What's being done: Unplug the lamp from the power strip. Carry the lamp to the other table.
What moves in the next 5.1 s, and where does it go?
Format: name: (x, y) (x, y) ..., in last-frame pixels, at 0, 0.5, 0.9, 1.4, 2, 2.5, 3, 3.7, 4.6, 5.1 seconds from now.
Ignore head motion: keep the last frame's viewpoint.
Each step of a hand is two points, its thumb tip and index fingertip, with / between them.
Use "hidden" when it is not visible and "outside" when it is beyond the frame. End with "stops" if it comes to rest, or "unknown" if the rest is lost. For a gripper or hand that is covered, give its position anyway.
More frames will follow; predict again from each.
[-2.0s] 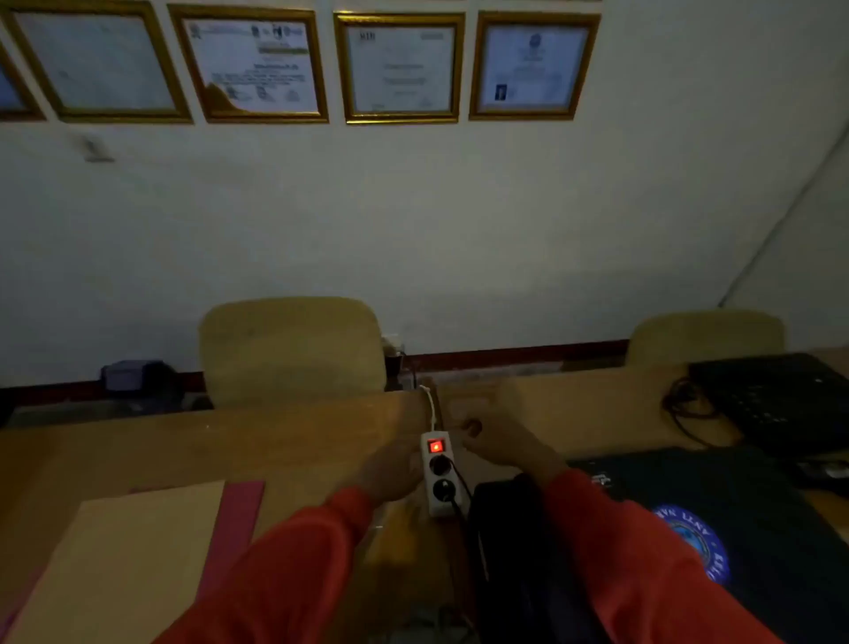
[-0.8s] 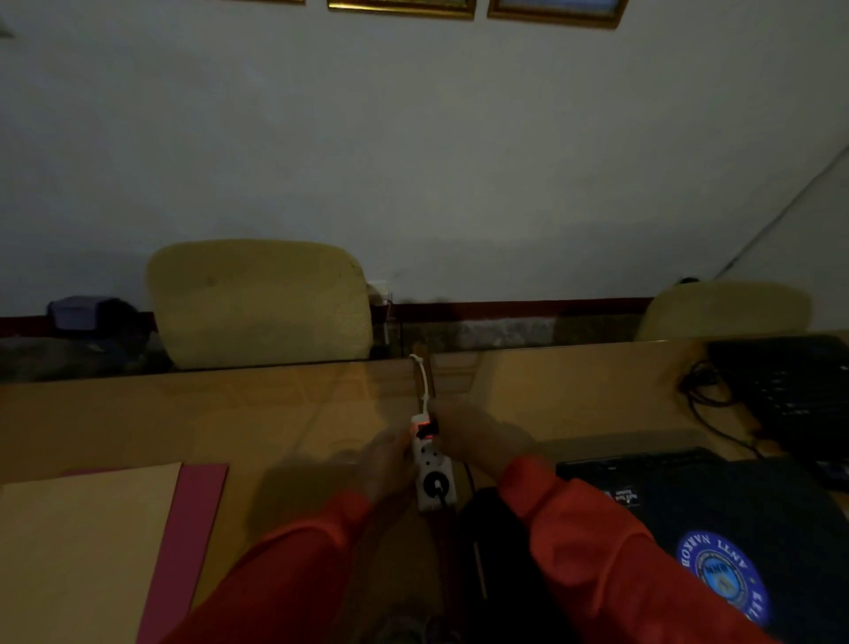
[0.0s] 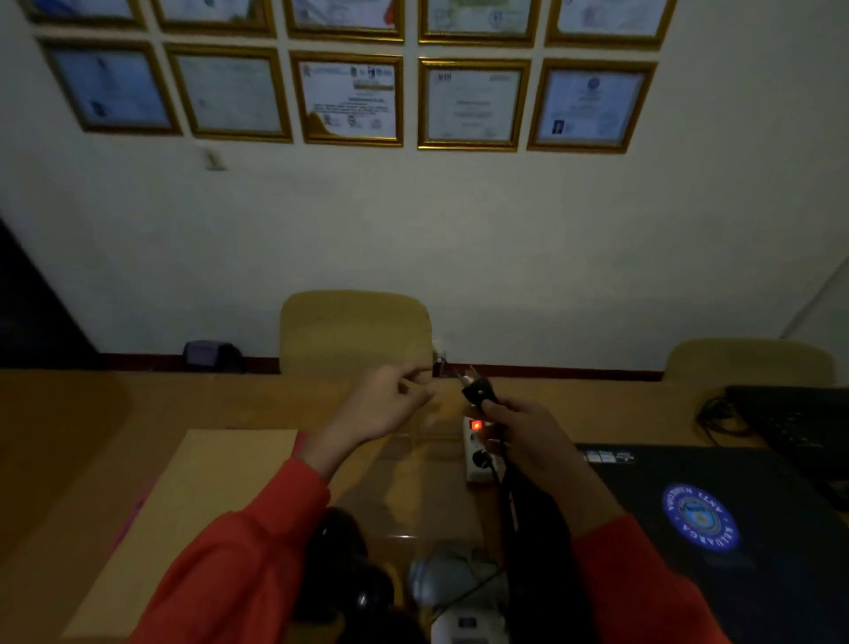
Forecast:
black gooseneck desk lamp: (365, 604) (365, 604) (381, 623) (379, 614) (324, 625) outside hidden hidden hidden hidden
black two-pin lamp plug with cord: (479, 393) (483, 527) (508, 543) (509, 539) (450, 509) (266, 627) hidden hidden hidden hidden
left hand: (432, 386)/(433, 363) (311, 633)/(328, 602) (362, 639)/(376, 609) (386, 616)/(432, 636) (286, 565)/(351, 601) outside unknown
right hand: (480, 404)/(469, 402) (482, 544)/(464, 543) (504, 561)/(481, 555) (503, 553)/(491, 554) (447, 518)/(436, 520) outside/(247, 635) unknown

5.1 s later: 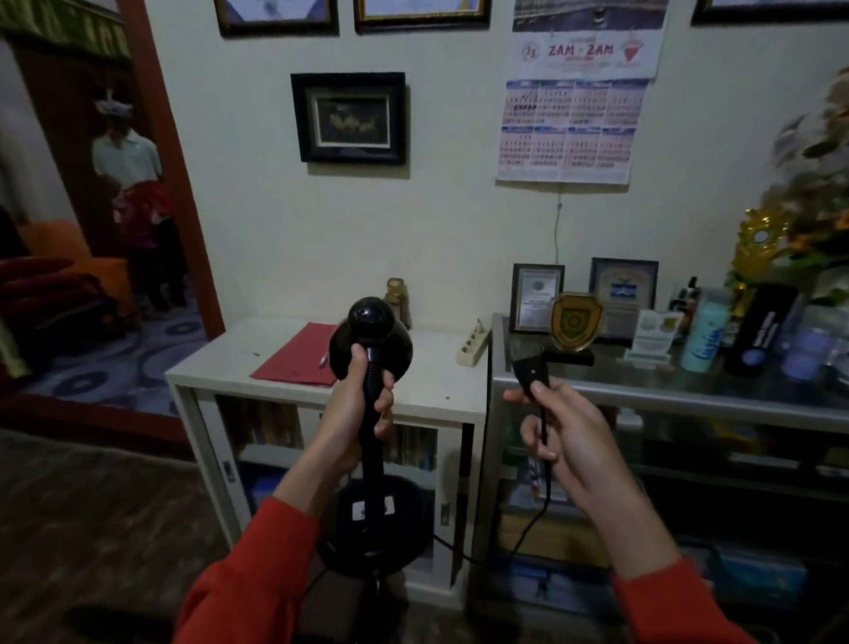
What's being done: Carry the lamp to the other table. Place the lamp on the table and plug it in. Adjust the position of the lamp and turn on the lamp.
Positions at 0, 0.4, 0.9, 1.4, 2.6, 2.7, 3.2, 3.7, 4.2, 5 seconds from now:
black gooseneck desk lamp: (370, 436) (397, 349) (406, 321) (407, 323) (409, 324) stops
black two-pin lamp plug with cord: (532, 373) (511, 298) (479, 280) (474, 287) (477, 314) (477, 318) (473, 343) stops
left hand: (360, 341)/(393, 387) (390, 283)/(413, 312) (401, 273)/(417, 292) (402, 285)/(416, 298) (452, 363)/(452, 346) (454, 364)/(452, 345) (457, 371)/(454, 351) (458, 371)/(454, 351) (456, 363)/(455, 358) (394, 364)/(393, 351)
right hand: (530, 385)/(516, 381) (509, 307)/(501, 308) (479, 284)/(475, 286) (477, 288)/(470, 288) (475, 313)/(477, 309) (473, 316)/(477, 314) (471, 337)/(477, 334) (471, 337)/(476, 334) (475, 334)/(474, 332) (397, 366)/(417, 343)

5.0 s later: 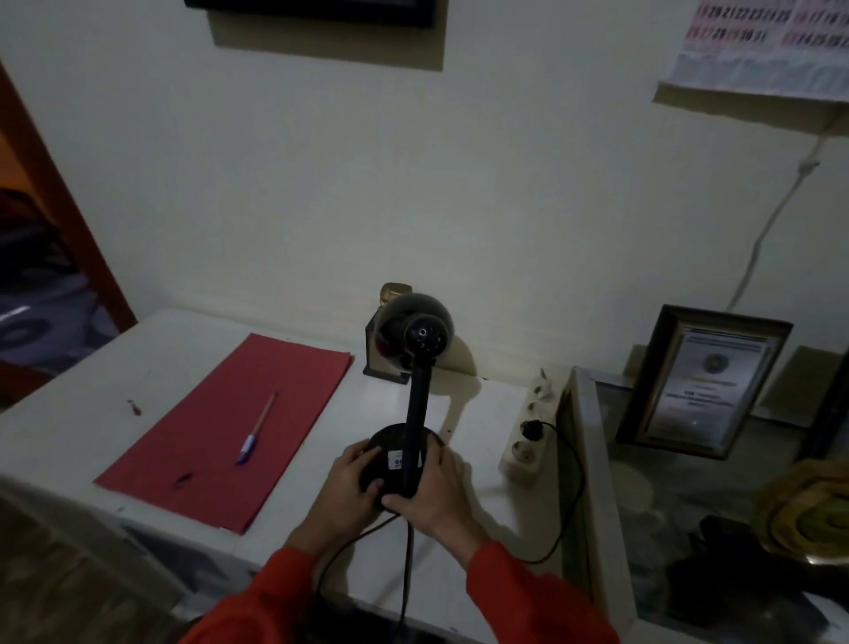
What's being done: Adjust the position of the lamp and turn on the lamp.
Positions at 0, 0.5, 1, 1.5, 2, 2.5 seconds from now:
black gooseneck desk lamp: (418, 398) (437, 398) (457, 380) (463, 369) (466, 346) (464, 338)
left hand: (379, 481)/(381, 444) (385, 487)/(392, 454) (411, 465)/(412, 446) (428, 454)/(422, 428) (459, 426)/(432, 400) (465, 414)/(433, 391)
right hand: (382, 499)/(427, 432) (418, 499)/(434, 434) (465, 461)/(463, 420) (466, 434)/(470, 410) (465, 418)/(471, 388) (465, 408)/(468, 366)

